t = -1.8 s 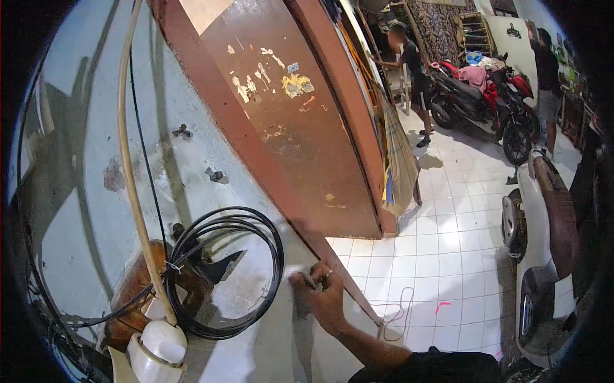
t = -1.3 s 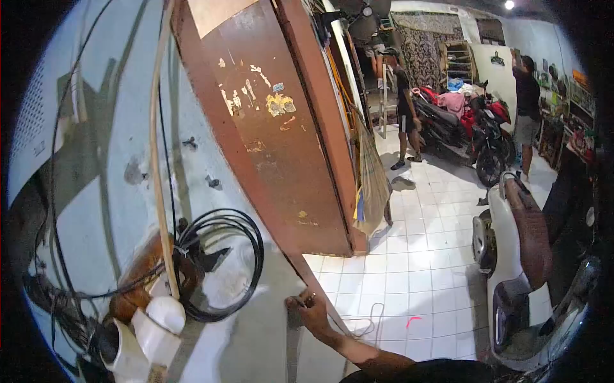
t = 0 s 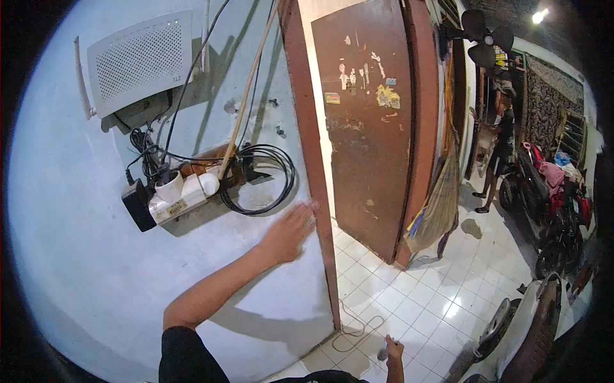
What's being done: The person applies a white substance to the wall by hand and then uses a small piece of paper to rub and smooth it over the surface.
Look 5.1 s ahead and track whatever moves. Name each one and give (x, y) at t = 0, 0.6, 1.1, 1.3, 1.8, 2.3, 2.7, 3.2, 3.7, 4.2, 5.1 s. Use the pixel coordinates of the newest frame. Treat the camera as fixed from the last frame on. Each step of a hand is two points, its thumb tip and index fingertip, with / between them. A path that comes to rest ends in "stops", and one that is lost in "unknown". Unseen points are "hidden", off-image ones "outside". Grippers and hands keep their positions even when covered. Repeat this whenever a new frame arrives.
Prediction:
small folded piece of paper: (383, 353) (325, 269) (314, 225) (313, 226) (315, 223) (316, 221) (315, 224) (314, 222) (315, 229) (313, 225) (314, 231)
left hand: (307, 255)/(312, 238) (305, 199)/(312, 189) (303, 202)/(312, 190) (302, 205)/(312, 192) (302, 204)/(313, 196) (301, 212)/(312, 200) (302, 210)/(312, 199) (303, 204)/(314, 194) (303, 200)/(314, 191) (302, 211)/(315, 197) (306, 212)/(313, 201)
right hand: (387, 336)/(387, 342) (323, 255)/(332, 263) (299, 223)/(309, 227) (300, 222)/(309, 225) (301, 219)/(311, 223) (302, 221)/(313, 224) (300, 224)/(312, 227) (299, 217)/(313, 223) (299, 222)/(315, 227) (300, 222)/(316, 226) (302, 229)/(312, 231)

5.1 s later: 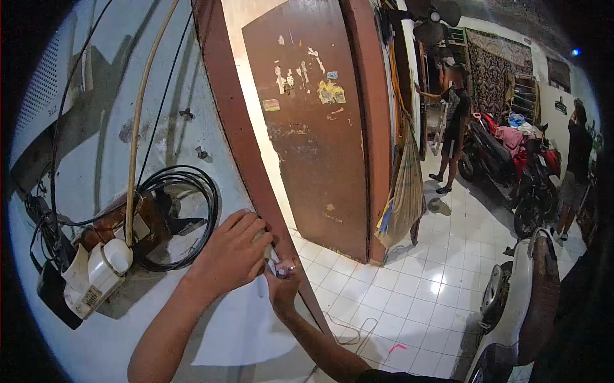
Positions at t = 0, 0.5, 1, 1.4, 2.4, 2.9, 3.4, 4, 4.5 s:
left hand: (262, 255)/(267, 239) (261, 255)/(266, 238) (256, 254)/(264, 234) (253, 242)/(263, 216) (257, 249)/(267, 221) (256, 249)/(268, 222) (250, 246)/(267, 225) (261, 230)/(261, 210) (284, 323)/(265, 318)
right hand: (263, 266)/(276, 266) (263, 263)/(277, 259) (264, 274)/(278, 278) (264, 268)/(273, 270) (259, 262)/(273, 267) (259, 264)/(274, 268) (261, 265)/(273, 268) (257, 259)/(275, 265) (255, 253)/(275, 262)

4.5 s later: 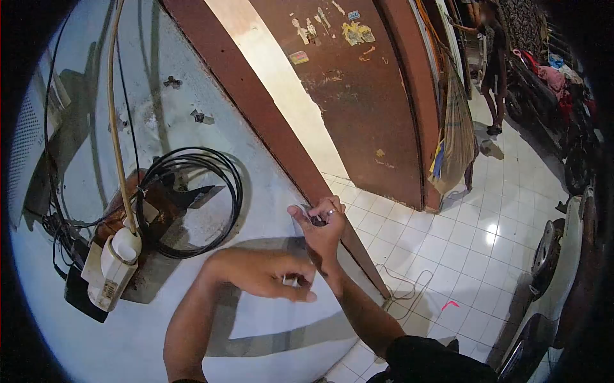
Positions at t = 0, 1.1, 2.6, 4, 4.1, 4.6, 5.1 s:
small folded piece of paper: (311, 215) (316, 218) (307, 215) (312, 229) (311, 218) (312, 212) (433, 303)
left hand: (316, 296)/(297, 290) (315, 255)/(308, 250) (260, 247)/(268, 210) (259, 249)/(263, 215) (259, 249)/(263, 216) (261, 248)/(264, 213) (267, 246)/(257, 199)
right hand: (290, 214)/(312, 221) (297, 216)/(318, 217) (294, 208)/(319, 211) (295, 223)/(319, 223) (294, 214)/(319, 216) (287, 210)/(314, 213) (427, 312)/(434, 304)

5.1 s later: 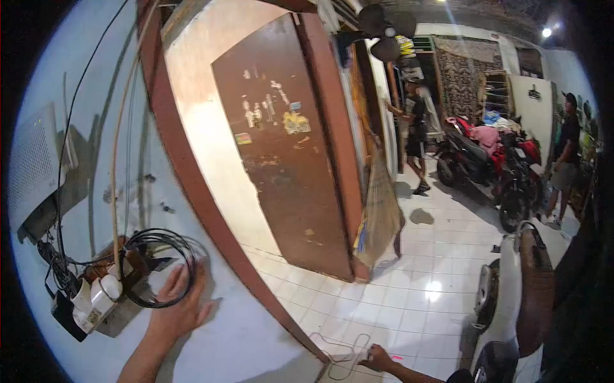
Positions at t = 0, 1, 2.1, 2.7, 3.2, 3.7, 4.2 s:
small folded piece of paper: (364, 356) hidden hidden (424, 354) (378, 360) (307, 350) (247, 294)
left hand: (207, 303)/(201, 270) outside unknown
right hand: (358, 364)/(365, 357) outside unknown

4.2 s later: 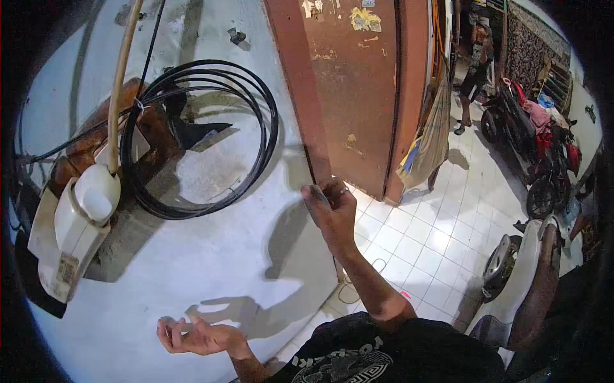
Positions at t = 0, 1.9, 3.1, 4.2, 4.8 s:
small folded piece of paper: (319, 196) (314, 185) (315, 184) hidden (390, 229)
left hand: (190, 318)/(183, 318) (196, 298)/(192, 306) (198, 298)/(194, 303) unknown
right hand: (306, 192)/(319, 195) (300, 187)/(316, 192) (292, 180)/(313, 191) unknown

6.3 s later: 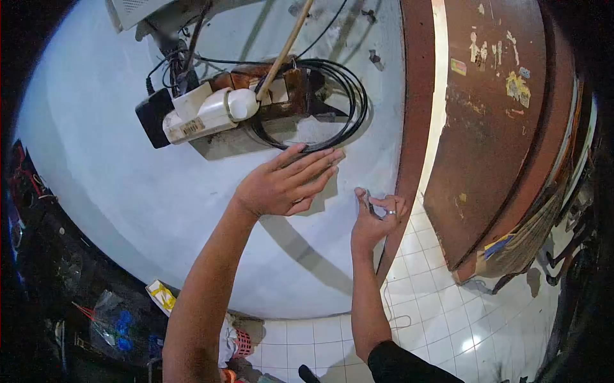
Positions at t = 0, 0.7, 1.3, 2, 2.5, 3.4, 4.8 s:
small folded piece of paper: (369, 203) (371, 195) (380, 175) (376, 197) (379, 200) (378, 193) (371, 202)
left hand: (309, 192)/(329, 169) (310, 195)/(328, 171) (311, 195)/(325, 168) (310, 201)/(319, 175) (346, 353)/(353, 326) (188, 355)/(211, 344) (362, 144)/(373, 162)
right hand: (357, 192)/(368, 203) (360, 184)/(372, 200) (367, 166)/(381, 182) (362, 183)/(374, 200) (367, 188)/(375, 202) (373, 173)/(378, 192) (359, 190)/(374, 201)

